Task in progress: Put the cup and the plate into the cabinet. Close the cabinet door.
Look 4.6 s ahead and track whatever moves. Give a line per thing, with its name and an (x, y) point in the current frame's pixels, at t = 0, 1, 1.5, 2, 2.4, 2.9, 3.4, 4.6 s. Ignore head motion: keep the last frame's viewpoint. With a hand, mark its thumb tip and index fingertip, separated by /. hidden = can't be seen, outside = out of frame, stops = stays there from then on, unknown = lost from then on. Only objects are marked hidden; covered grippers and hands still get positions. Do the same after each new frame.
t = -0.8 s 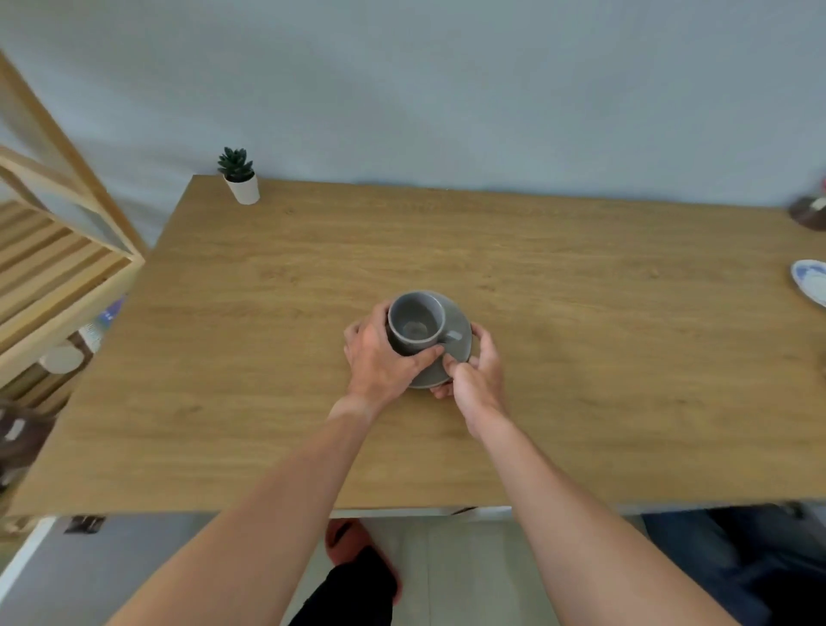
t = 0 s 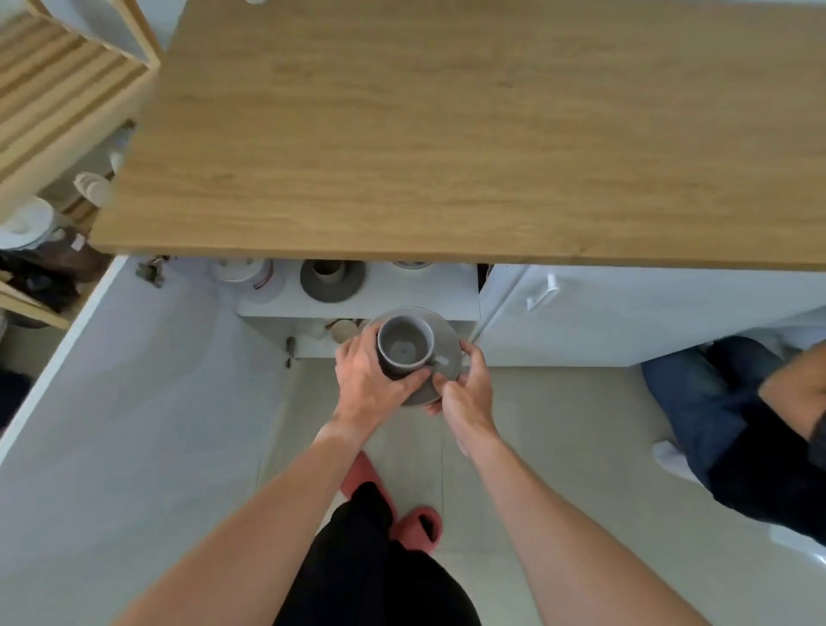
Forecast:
gray cup: (405, 345) (410, 289) (405, 268) stops
gray saucer: (418, 359) (418, 300) (410, 277) stops
white cabinet door: (142, 432) (142, 432) (142, 432) (142, 432) (142, 432) (142, 432) (222, 398) (321, 338)
left hand: (431, 368)/(393, 324) (423, 305)/(396, 280) (418, 288)/(389, 259) (384, 337)/(366, 315) (294, 430)/(266, 409) outside outside (442, 386)/(420, 341)
right hand: (433, 375)/(451, 340) (430, 305)/(438, 296) (419, 284)/(430, 280) (414, 339)/(429, 319) (341, 417)/(354, 382) (88, 567)/(100, 495) outside/(53, 574) (512, 401)/(528, 364)

